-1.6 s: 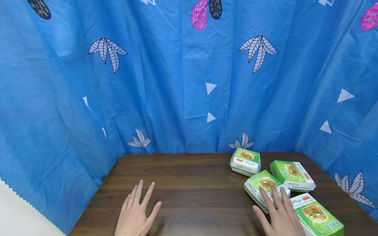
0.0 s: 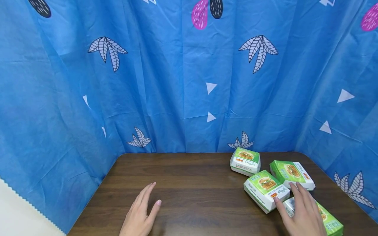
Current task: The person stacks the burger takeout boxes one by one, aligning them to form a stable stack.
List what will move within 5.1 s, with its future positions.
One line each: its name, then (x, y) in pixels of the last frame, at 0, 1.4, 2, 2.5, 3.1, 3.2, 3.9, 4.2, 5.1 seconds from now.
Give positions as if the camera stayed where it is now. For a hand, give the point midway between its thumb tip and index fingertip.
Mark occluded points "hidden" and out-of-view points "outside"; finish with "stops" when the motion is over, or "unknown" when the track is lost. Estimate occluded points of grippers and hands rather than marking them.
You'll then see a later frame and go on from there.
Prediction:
green and white burger box: (314, 216) (314, 216) (314, 216) (312, 215) (312, 216) (312, 216) (312, 216) (312, 214) (310, 210)
left hand: (156, 193) (158, 196) (159, 196) (159, 196) (160, 197) (160, 196) (160, 197) (161, 198) (165, 200)
right hand: (287, 192) (301, 200) (300, 204) (299, 208) (298, 210) (298, 210) (299, 208) (300, 207) (298, 200)

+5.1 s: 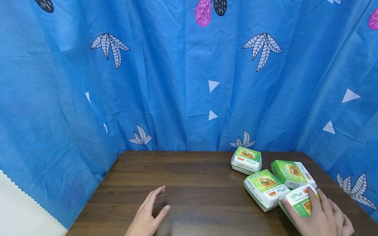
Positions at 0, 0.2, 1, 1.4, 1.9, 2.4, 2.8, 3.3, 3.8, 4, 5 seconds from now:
green and white burger box: (311, 210) (310, 209) (312, 208) (308, 207) (302, 204) (294, 203) (286, 203) (278, 204) (267, 206) (264, 206) (253, 210)
left hand: (166, 198) (167, 199) (169, 200) (169, 200) (169, 200) (170, 201) (172, 202) (173, 204) (174, 204) (174, 204) (177, 208)
right hand: (299, 200) (299, 198) (302, 199) (298, 196) (291, 194) (283, 194) (275, 195) (266, 198) (254, 202) (252, 203) (240, 207)

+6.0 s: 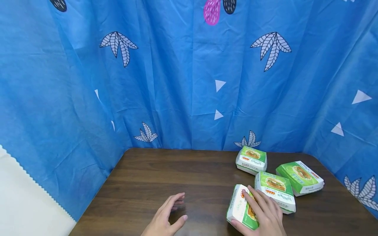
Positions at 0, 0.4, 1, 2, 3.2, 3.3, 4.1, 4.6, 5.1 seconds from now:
green and white burger box: (250, 210) (247, 209) (244, 208) (235, 206) (224, 210) stops
left hand: (186, 207) (186, 208) (189, 207) (201, 204) (209, 205) stops
right hand: (236, 209) (234, 207) (230, 205) (221, 203) (210, 209) stops

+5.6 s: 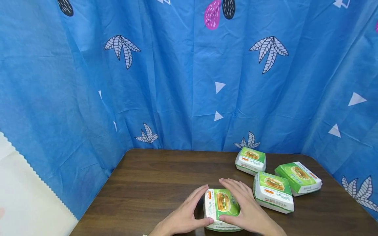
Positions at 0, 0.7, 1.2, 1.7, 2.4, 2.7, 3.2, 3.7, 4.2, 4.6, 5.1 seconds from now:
right hand: (218, 201) (231, 193) (237, 191) (244, 187) (254, 183) (258, 182) (267, 181) (269, 183) (270, 186) (271, 187) (273, 187)

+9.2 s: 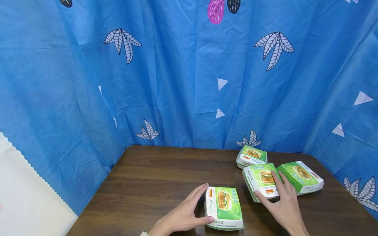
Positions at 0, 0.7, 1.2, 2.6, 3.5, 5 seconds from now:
green and white burger box: (264, 183) (260, 182) (256, 183) (244, 188) (236, 195) (230, 194)
right hand: (265, 183) (262, 183) (258, 184) (248, 189) (240, 196) (238, 196)

